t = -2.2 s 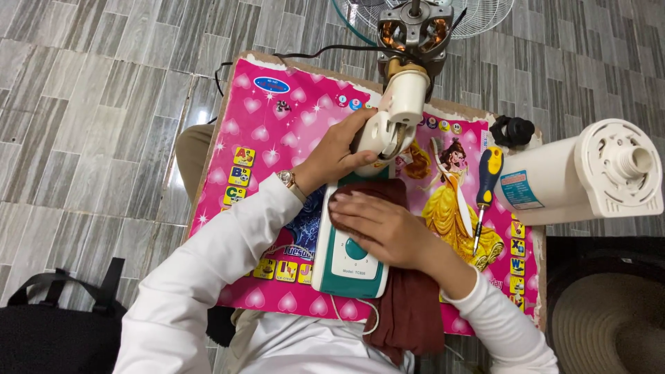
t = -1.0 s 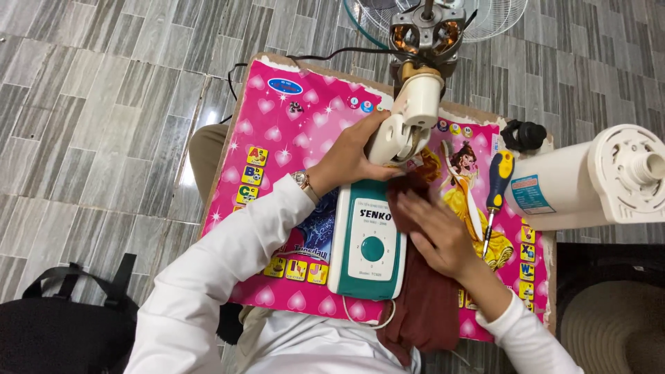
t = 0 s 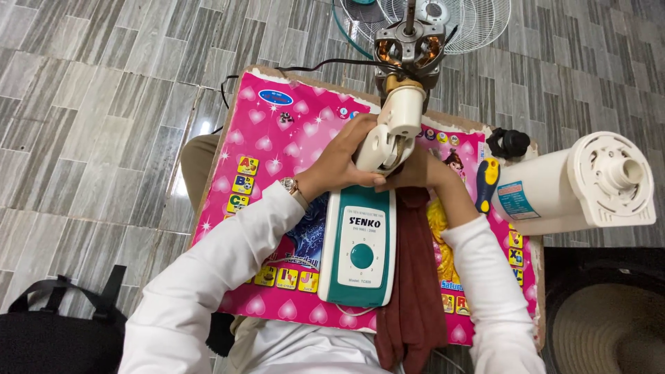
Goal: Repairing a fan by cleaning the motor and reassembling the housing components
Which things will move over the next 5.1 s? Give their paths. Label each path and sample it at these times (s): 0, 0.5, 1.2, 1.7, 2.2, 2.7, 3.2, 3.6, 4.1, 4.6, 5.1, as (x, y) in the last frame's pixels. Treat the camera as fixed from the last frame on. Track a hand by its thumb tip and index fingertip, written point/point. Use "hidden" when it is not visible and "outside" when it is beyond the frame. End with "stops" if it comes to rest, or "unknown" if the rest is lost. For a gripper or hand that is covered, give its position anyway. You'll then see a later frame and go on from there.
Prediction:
white and teal fan body with exposed motor: (374, 185) (369, 188) (365, 188) (363, 189) (357, 188) (361, 189) stops
maroon cloth: (414, 270) (409, 275) (407, 274) (394, 274) (389, 279) (323, 174) (324, 160) (335, 120) (329, 156) (336, 115) (322, 155)
left hand: (385, 183)/(381, 128) (385, 203)/(379, 109) (376, 205)/(378, 125) (379, 203)/(377, 129) (359, 130)/(353, 143) (323, 232)/(318, 223) (346, 227)/(341, 195) (348, 172)/(347, 148) (342, 234)/(339, 200) (352, 167)/(348, 140) (348, 230)/(340, 196)
right hand: (373, 189)/(376, 145) (372, 186)/(381, 142) (376, 186)/(390, 138) (380, 160)/(445, 95) (379, 116)/(357, 99) (378, 120)/(356, 110) (375, 121)/(355, 117) stops

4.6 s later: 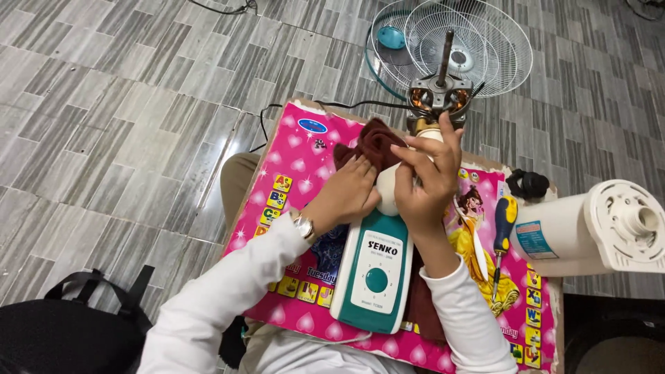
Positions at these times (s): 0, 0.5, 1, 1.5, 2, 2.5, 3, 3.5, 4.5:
maroon cloth: (374, 145) (359, 179) (375, 146) (362, 182) (369, 154) (366, 183) (367, 172) (378, 151) (381, 157)
left hand: (378, 194)/(376, 169) (371, 252)/(365, 220) (377, 187)/(375, 169) (369, 266)/(362, 230) (377, 214)/(369, 185) (361, 260)/(364, 242) (359, 231)/(368, 207) (362, 202)/(370, 179) (354, 198)/(366, 187)

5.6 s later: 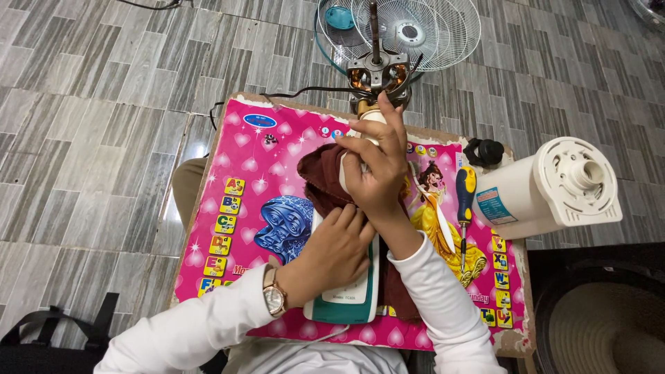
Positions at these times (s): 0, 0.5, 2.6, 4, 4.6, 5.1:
white and teal fan body with exposed motor: (351, 202) (352, 203) (353, 201) (354, 202) (354, 198) (360, 217)
maroon cloth: (324, 179) (313, 163) (409, 242) (422, 268) (412, 244) (413, 252)
left hand: (366, 258)/(364, 228) (327, 229)/(329, 200) (372, 199)/(359, 142) (374, 199)/(360, 145) (376, 197)/(361, 143) (378, 219)/(372, 163)
right hand: (356, 142)/(336, 142) (356, 141)/(337, 143) (416, 169)/(413, 158) (380, 198)/(383, 186) (382, 172)/(385, 160) (412, 181)/(413, 176)

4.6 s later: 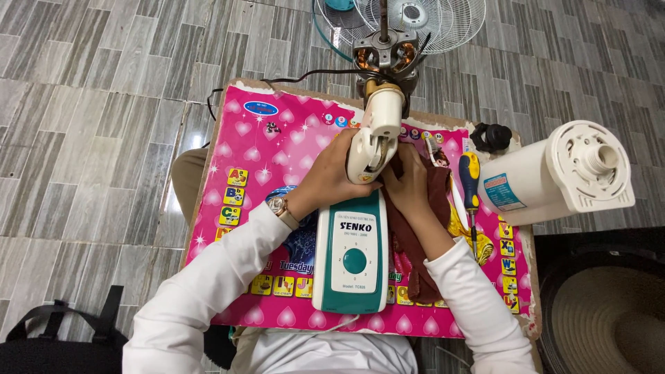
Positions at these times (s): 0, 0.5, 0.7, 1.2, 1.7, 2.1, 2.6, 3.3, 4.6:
white and teal fan body with exposed motor: (359, 189) (366, 208) (376, 206) (368, 195) (371, 199) (374, 199) (376, 199) stops
maroon cloth: (418, 234) (419, 242) (429, 244) (430, 230) (472, 227) (444, 259) (422, 238) (431, 256) (429, 259)
left hand: (382, 188)/(366, 132) (385, 210)/(378, 153) (389, 202)/(380, 159) (381, 187)/(376, 168) (323, 334)/(320, 278) (338, 306)/(323, 277) stops
right hand: (387, 161)/(389, 149) (418, 171)/(418, 165) (430, 173)/(428, 173) (445, 180)/(442, 179) (545, 218)/(550, 200) (374, 241)/(380, 231) (354, 247)/(365, 242) (416, 184)/(425, 177) (424, 197)/(433, 189)

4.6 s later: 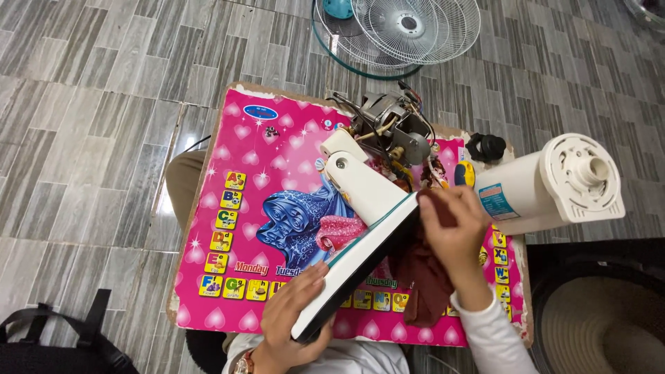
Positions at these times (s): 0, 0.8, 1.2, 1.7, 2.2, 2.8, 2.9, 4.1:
maroon cloth: (424, 265) (417, 267) (418, 266) (403, 279) (391, 276) (415, 267) (418, 265) (412, 256)
left hand: (332, 312)/(324, 282) (329, 313)/(322, 282) (329, 313)/(314, 272) (330, 314)/(318, 278) (325, 321)/(317, 278) (274, 298)/(324, 267) (306, 234)/(327, 232) (372, 207)/(369, 191)
right hand: (419, 203)/(428, 195) (387, 243)/(393, 238) (417, 203)/(423, 197) (388, 210)/(396, 205) (311, 313)/(318, 299) (422, 184)/(418, 181) (432, 184)/(428, 177) (425, 183)/(422, 179)

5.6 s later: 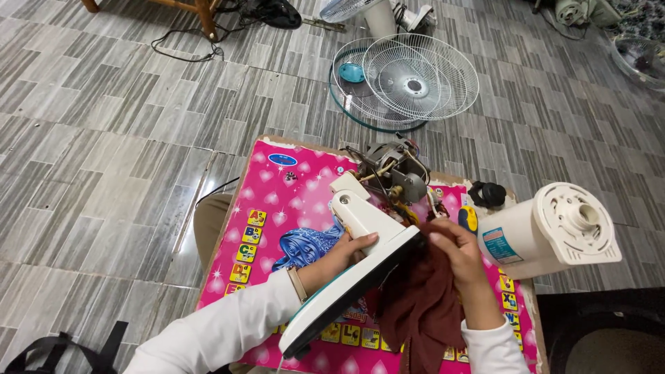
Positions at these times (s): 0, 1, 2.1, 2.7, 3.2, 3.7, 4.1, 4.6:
white and teal fan body with exposed motor: (375, 234) (373, 228) (372, 230) (383, 237) (402, 233) (398, 235) (378, 234) (362, 235)
maroon cloth: (424, 306) (418, 305) (404, 307) (391, 350) (418, 333) (396, 352) stops
left hand: (375, 236)/(371, 230) (374, 224)/(379, 225) (370, 223)/(373, 222) (372, 231)/(381, 223) (403, 236)/(396, 217) (399, 227)/(390, 203) (392, 218)/(365, 186) (381, 244)/(371, 203)
right hand: (429, 236)/(428, 227) (417, 236)/(414, 228) (426, 241)/(422, 232) (390, 336)/(379, 322) (377, 364)/(388, 333) (363, 331)/(338, 331) (420, 370)/(456, 355) outside/(417, 334)

